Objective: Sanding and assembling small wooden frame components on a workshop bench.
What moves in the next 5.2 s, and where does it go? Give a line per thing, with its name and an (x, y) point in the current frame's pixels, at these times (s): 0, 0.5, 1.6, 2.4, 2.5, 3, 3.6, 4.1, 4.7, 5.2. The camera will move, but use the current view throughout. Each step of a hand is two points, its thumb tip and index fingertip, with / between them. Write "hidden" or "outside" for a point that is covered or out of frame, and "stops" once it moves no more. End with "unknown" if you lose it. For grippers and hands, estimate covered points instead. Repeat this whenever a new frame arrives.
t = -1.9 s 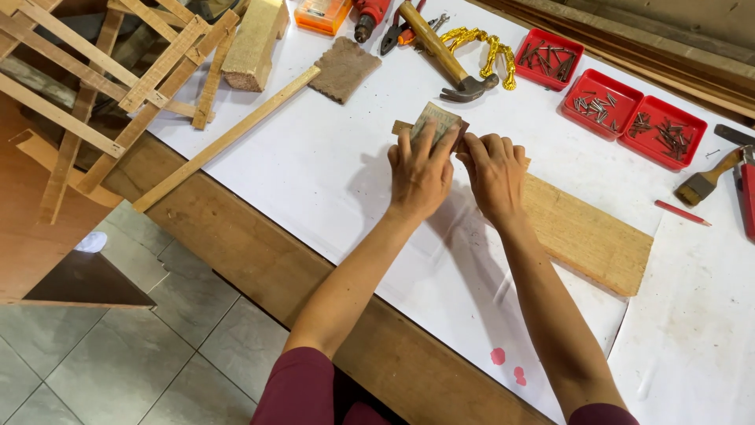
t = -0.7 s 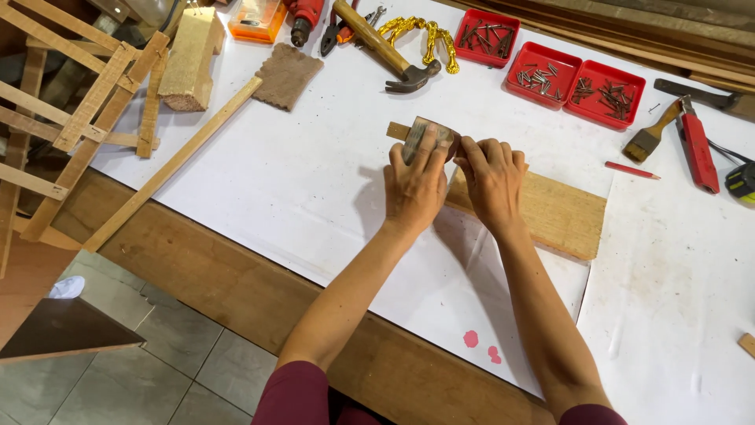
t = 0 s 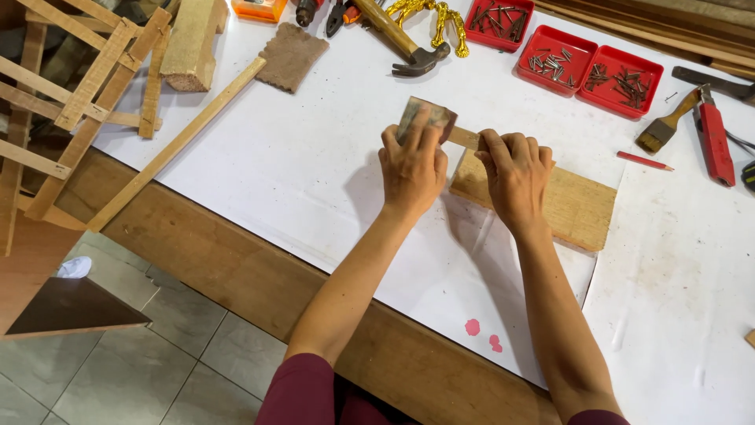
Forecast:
folded sandpaper piece: (426, 122) (477, 137) (553, 148) (690, 208) (672, 185) (751, 244) outside outside outside outside
short thin wooden slat: (478, 142) (505, 146) (615, 182) (726, 230) (743, 242) outside outside outside outside outside
left hand: (436, 151)/(437, 133) (484, 170)/(489, 151) (557, 176)/(563, 163) (676, 241)/(704, 224) (664, 216)/(688, 193) (732, 278)/outside outside outside outside outside
right hand: (476, 150)/(483, 132) (505, 154)/(513, 135) (609, 191)/(625, 174) (715, 238)/(744, 223) (729, 250)/outside outside outside outside outside outside

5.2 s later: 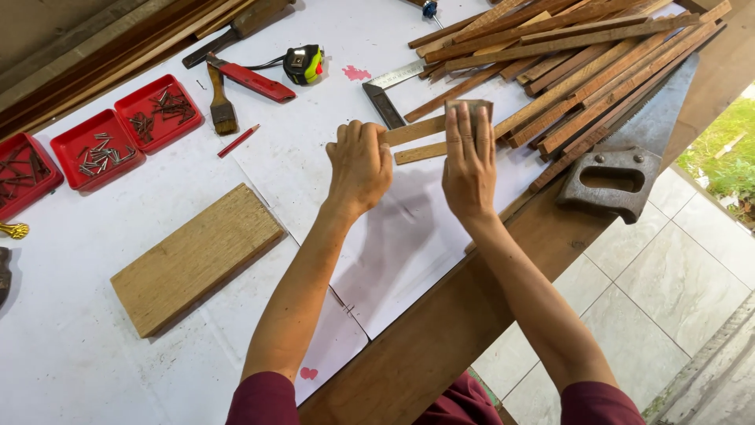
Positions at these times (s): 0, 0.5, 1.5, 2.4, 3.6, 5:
folded sandpaper piece: (468, 124) (468, 126) (478, 126) (423, 130) (332, 156) (217, 217)
short thin wooden slat: (425, 128) (462, 124) (446, 131) (388, 145) (309, 168) (171, 256)
left hand: (385, 147)/(384, 135) (428, 143)/(423, 133) (418, 150)/(412, 137) (371, 161)/(365, 138) (299, 186)/(284, 168) (161, 283)/(136, 270)
right hand: (457, 147)/(444, 113) (462, 152)/(455, 120) (472, 148)/(467, 115) (421, 154)/(407, 119) (344, 177)/(311, 151) (228, 241)/(185, 227)

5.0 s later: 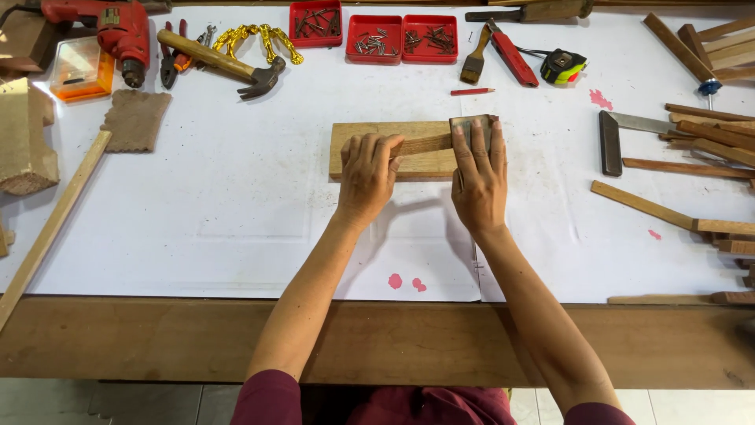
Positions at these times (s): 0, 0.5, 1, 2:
folded sandpaper piece: (474, 138) (426, 145) (421, 154) (409, 128)
short thin wooden slat: (423, 144) (408, 145) (403, 142) (414, 123)
left hand: (401, 158)/(400, 137) (391, 158)/(386, 138) (406, 157)/(391, 140) (418, 153)/(411, 124)
right hand: (461, 162)/(453, 130) (417, 171)/(406, 135) (405, 185)/(443, 103) (440, 130)/(443, 109)

